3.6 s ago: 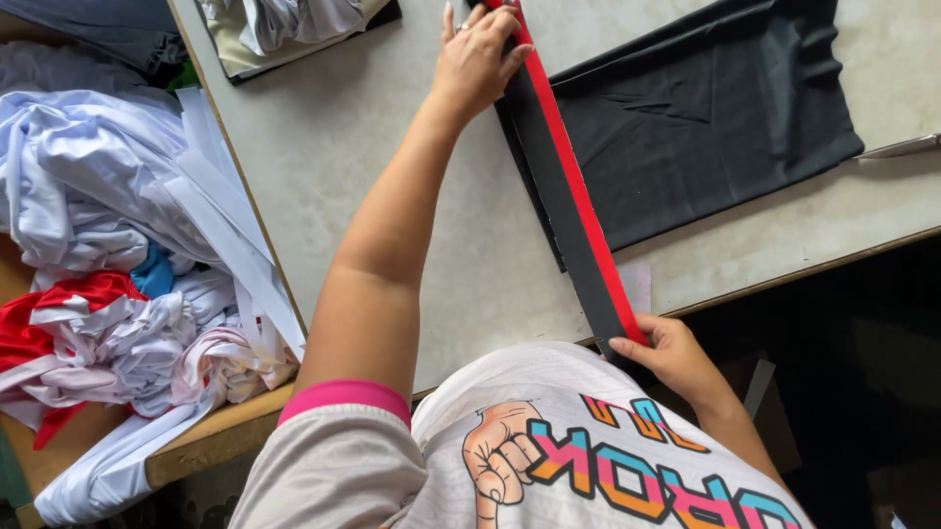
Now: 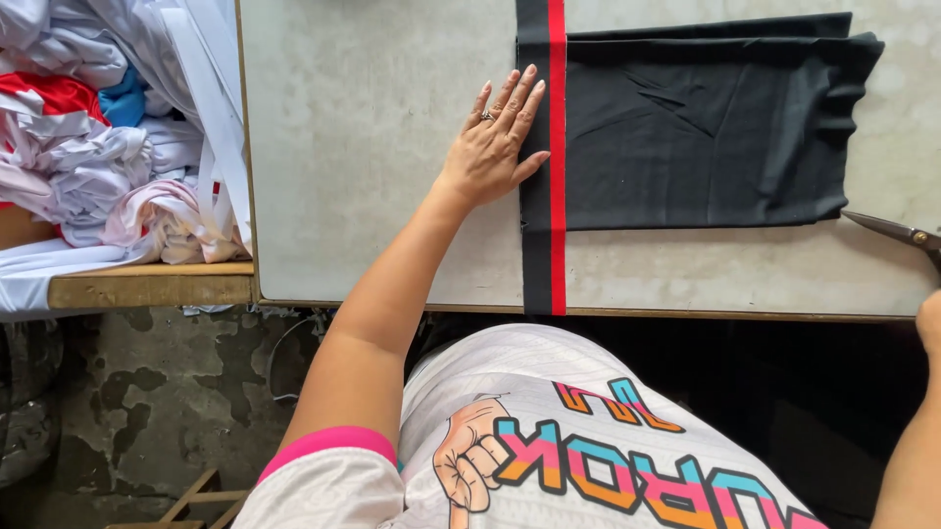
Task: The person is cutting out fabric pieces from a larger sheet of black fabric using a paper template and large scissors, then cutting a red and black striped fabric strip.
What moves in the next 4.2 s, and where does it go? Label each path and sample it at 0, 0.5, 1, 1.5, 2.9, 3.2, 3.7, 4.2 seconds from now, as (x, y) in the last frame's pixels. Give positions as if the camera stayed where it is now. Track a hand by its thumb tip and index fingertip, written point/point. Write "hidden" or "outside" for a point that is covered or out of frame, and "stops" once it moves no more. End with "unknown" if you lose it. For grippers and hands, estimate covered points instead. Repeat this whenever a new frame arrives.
red and black striped fabric strip: (543, 162) (546, 157) (547, 167) (551, 179) (553, 169) (553, 165) (552, 168) (552, 160)
large black-handled scissors: hidden (884, 302) (780, 347) (602, 302) (574, 231) (578, 203) (574, 193) (579, 180)
left hand: (551, 152)/(542, 88) (547, 118)/(538, 54) (520, 47)/(533, 7) (561, 218)/(552, 124) (562, 216)/(552, 120) (562, 220)/(552, 119) stops

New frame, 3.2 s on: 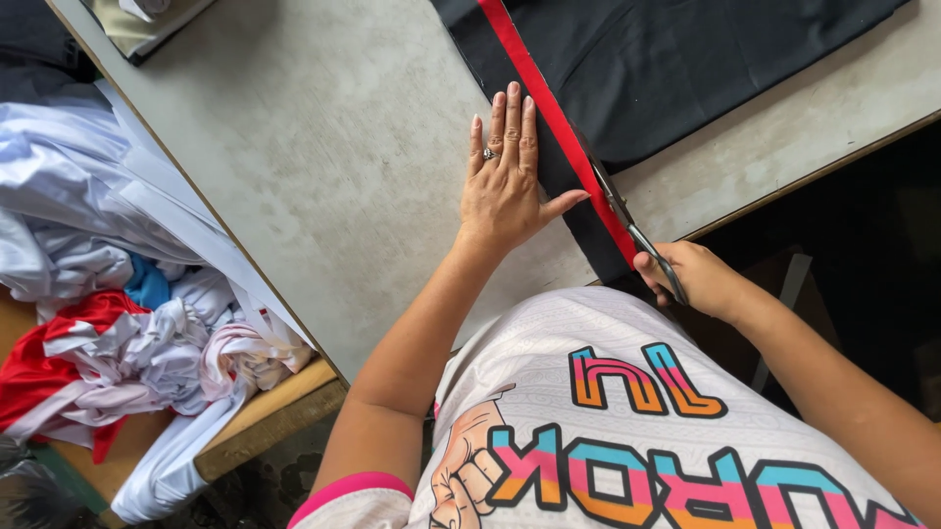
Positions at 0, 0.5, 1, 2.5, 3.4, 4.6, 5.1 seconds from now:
red and black striped fabric strip: (556, 147) (557, 150) (551, 141) (522, 99) (522, 100) (476, 99) (447, 76)
large black-handled scissors: (626, 220) (618, 214) (615, 196) (572, 130) (536, 78) outside outside
left hand: (595, 195)/(530, 101) (594, 195)/(529, 102) (592, 197)/(526, 103) (551, 117)/(479, 15) (553, 120)/(479, 16) (486, 76)/outside (672, 178)/(639, 97)
right hand: (630, 251)/(650, 287) (623, 258)/(663, 289) (612, 227)/(640, 265) (575, 171)/(614, 218) (550, 137)/(606, 179) (720, 59)/(708, 74) outside

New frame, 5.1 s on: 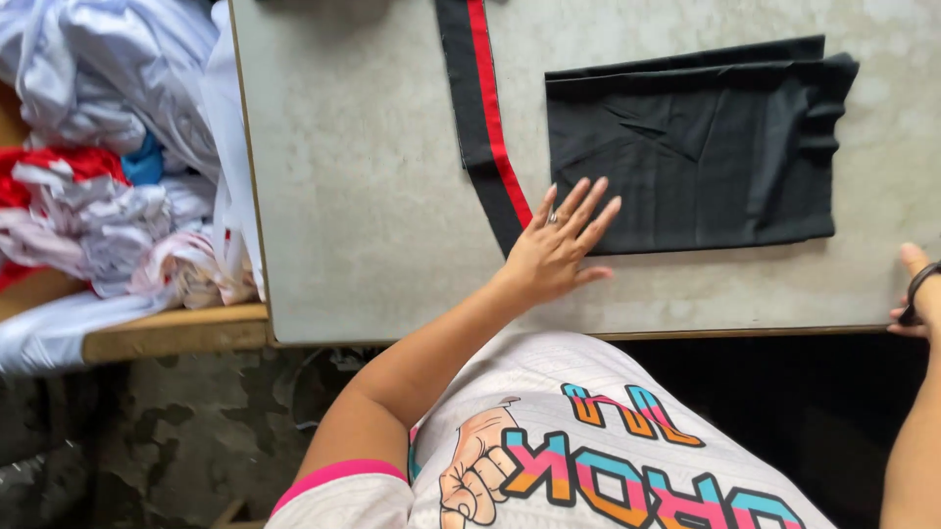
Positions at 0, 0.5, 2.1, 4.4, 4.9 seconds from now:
red and black striped fabric strip: (479, 125) (479, 125) (479, 125) (579, 148) (573, 140)
large black-handled scissors: (920, 291) outside stops
round brown metal weight: hidden hidden outside (808, 122) (808, 122)
left hand: (616, 270)/(615, 196) (637, 237)/(615, 178) (572, 236)/(531, 186) outside (583, 30)/outside
right hand: (902, 240)/(910, 272) (766, 165)/(817, 102) outside (591, 281)/(595, 276) (577, 287)/(580, 285)

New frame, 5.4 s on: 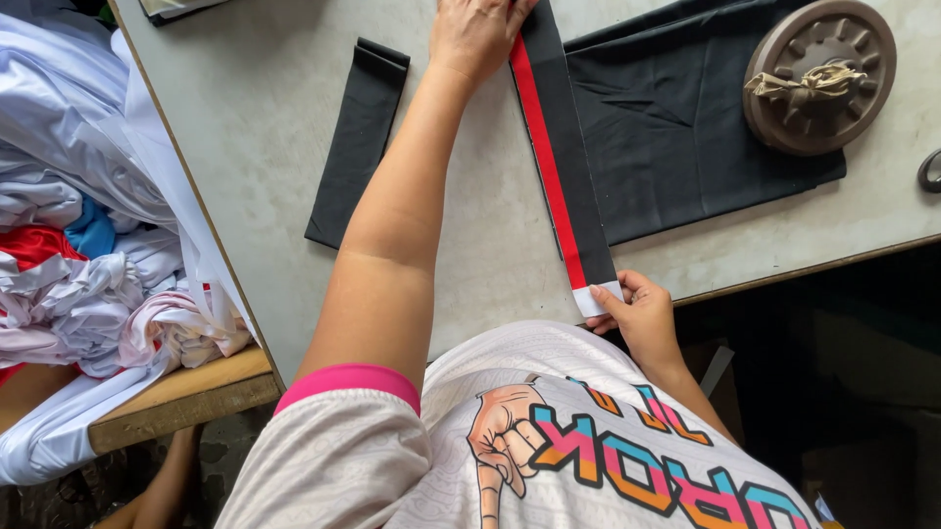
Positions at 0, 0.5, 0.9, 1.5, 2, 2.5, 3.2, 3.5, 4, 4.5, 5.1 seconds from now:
red and black striped fabric strip: (560, 154) (559, 151) (547, 131) (555, 149) (566, 151) (566, 152) (555, 125) (552, 122) (550, 118) (550, 114) (542, 66)
large black-handled scissors: (929, 172) (929, 172) outside (766, 309) (627, 304) (620, 299) (615, 282) (612, 275) (612, 261) (608, 240) (597, 203)
right hand: (592, 288)/(595, 287) (600, 293)/(602, 290) (928, 171)/outside (757, 370)/(752, 372) (640, 350)/(639, 373) (627, 341)/(635, 369) (615, 307)/(625, 351) (611, 309)/(624, 352) (607, 292)/(622, 336) (603, 266)/(622, 312) (594, 232)/(623, 278)

